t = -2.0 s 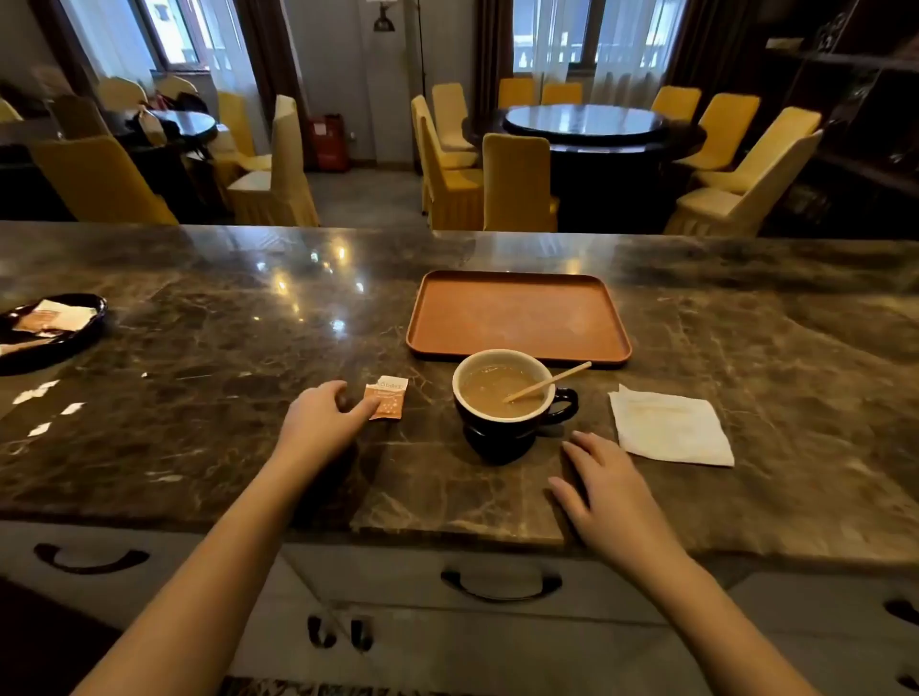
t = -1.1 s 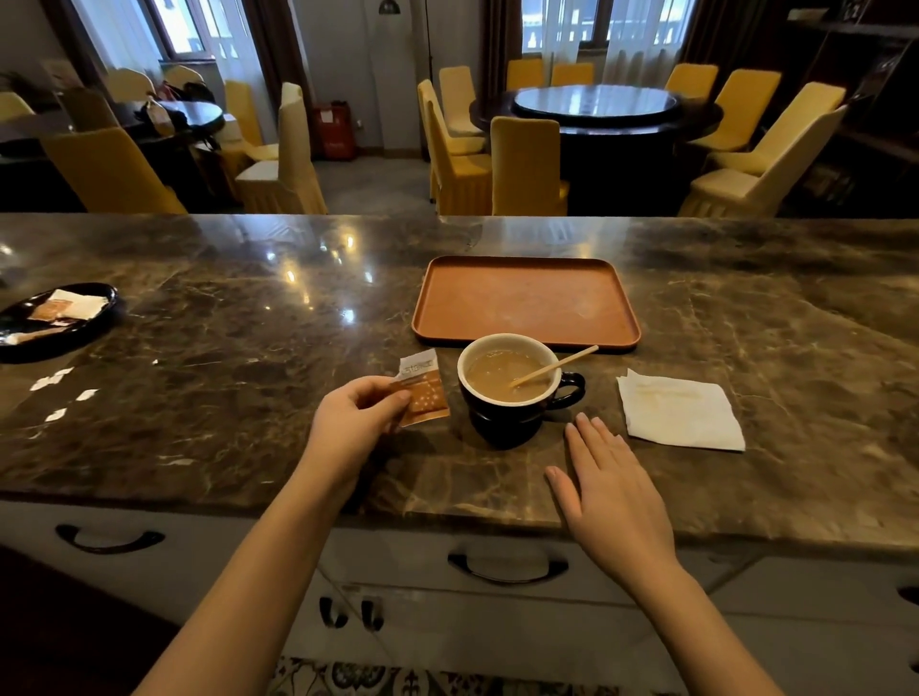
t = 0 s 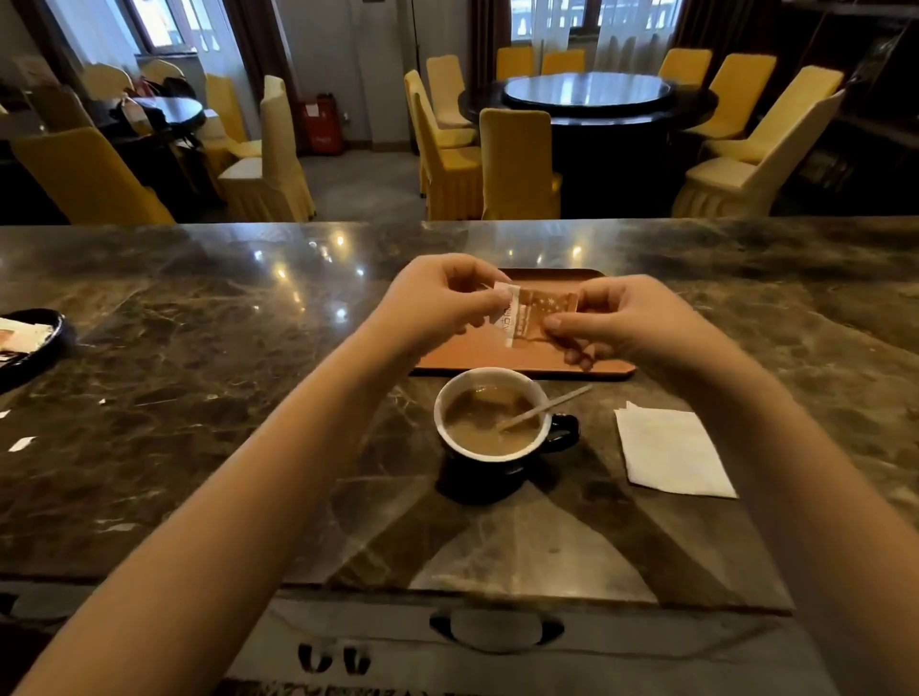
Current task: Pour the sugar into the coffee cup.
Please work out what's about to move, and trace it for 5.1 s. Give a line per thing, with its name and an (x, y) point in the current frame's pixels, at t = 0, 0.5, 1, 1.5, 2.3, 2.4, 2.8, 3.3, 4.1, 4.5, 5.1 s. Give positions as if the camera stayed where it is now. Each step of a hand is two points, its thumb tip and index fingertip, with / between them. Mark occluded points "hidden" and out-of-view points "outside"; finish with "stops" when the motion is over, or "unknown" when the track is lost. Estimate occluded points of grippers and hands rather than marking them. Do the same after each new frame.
orange and white sugar packet: (533, 314) (499, 338) (501, 350) stops
left hand: (509, 292)/(513, 287) (484, 335)/(484, 337) (488, 354)/(483, 358) (492, 355)/(490, 360) (497, 356)/(493, 362) (495, 353)/(489, 359) (501, 359)/(495, 364) stops
right hand: (543, 323)/(540, 324) (511, 330)/(507, 336) (513, 339)/(506, 336) (514, 341)/(506, 338) (515, 342)/(507, 338) stops

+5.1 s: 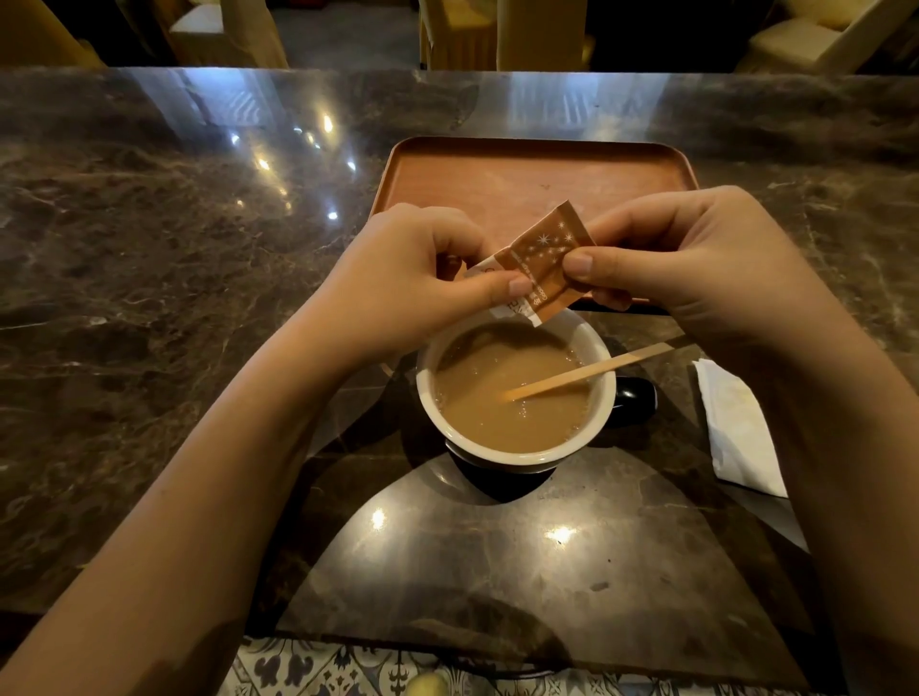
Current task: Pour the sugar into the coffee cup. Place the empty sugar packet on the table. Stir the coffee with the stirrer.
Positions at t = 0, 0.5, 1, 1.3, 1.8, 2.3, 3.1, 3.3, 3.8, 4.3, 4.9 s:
orange and white sugar packet: (540, 265) (556, 256) (573, 256) (625, 107) (635, 113) (491, 222) (294, 399) (293, 403) (287, 382) (266, 387) (266, 387)
wooden stirrer: (593, 369) (593, 369) (593, 369) (593, 369) (593, 369) (593, 369) (599, 377) (587, 377) (650, 401) (638, 417) (618, 418)
left hand: (537, 282)/(521, 286) (510, 291)/(542, 241) (541, 240)/(569, 222) (540, 79)/(586, 11) (572, 64)/outside (395, 180)/(455, 142) (284, 382)/(292, 368) (284, 391)/(280, 376) (268, 358)/(253, 298) (421, 439)/(413, 357) (427, 446)/(413, 360)
right hand: (566, 262)/(553, 248) (592, 257)/(562, 249) (578, 247)/(555, 230) (665, 136)/(624, 135) (615, 189)/(604, 180) (501, 310)/(548, 326) (635, 328)/(630, 326) (635, 328)/(605, 326) (678, 333)/(640, 363) (664, 344)/(620, 386) (636, 349)/(596, 393)

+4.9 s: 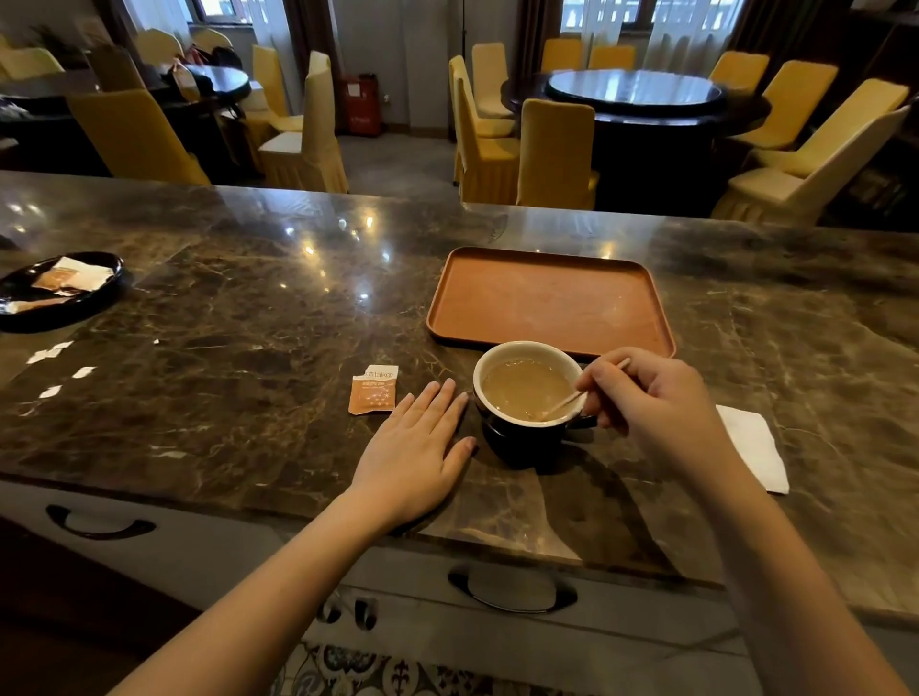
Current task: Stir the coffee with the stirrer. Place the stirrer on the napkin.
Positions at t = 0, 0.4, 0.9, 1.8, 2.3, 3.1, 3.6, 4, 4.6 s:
wooden stirrer: (582, 392) (572, 373) (595, 378) (568, 387) (607, 387) (620, 364) (783, 416) (711, 483) (706, 485)
right hand: (591, 360)/(572, 380) (584, 353)/(565, 363) (608, 356)/(588, 368) (584, 373)/(564, 379) (617, 361)/(592, 375) (645, 350)/(620, 348) (835, 417)/(797, 399) (713, 524)/(708, 482) (685, 528)/(690, 479)

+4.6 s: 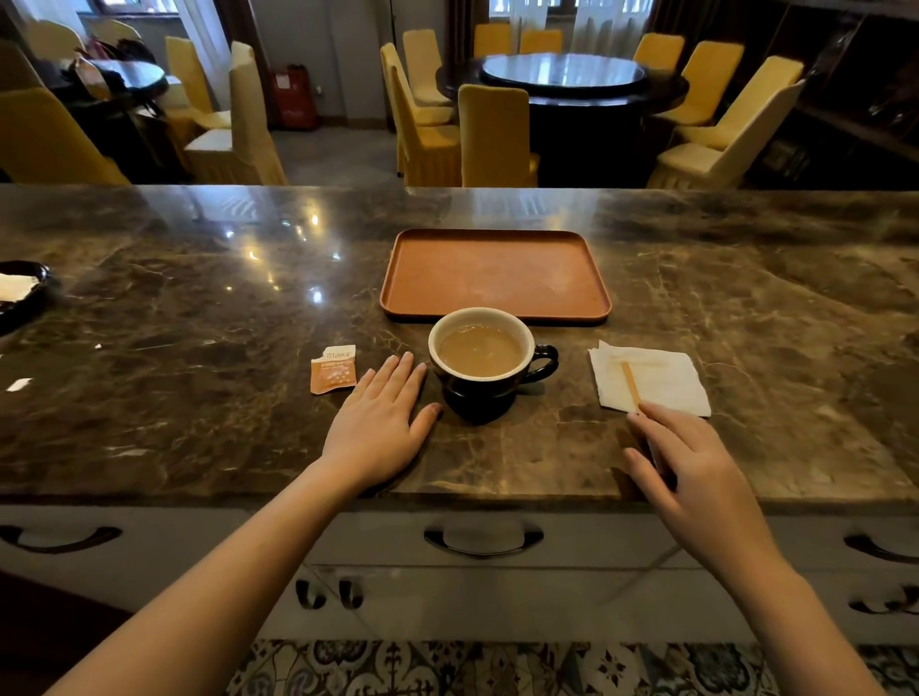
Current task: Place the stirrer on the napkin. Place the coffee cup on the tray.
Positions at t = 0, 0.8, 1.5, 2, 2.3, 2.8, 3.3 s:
black coffee cup with white interior: (481, 359) (481, 360) (485, 345) (504, 266) (503, 242) (494, 253) (495, 252)
right hand: (626, 453)/(628, 412) (533, 364)/(524, 342) (537, 344)/(522, 350) (550, 269)/(537, 275) (545, 243)/(536, 250) (535, 252)/(528, 264) (535, 247)/(527, 257)

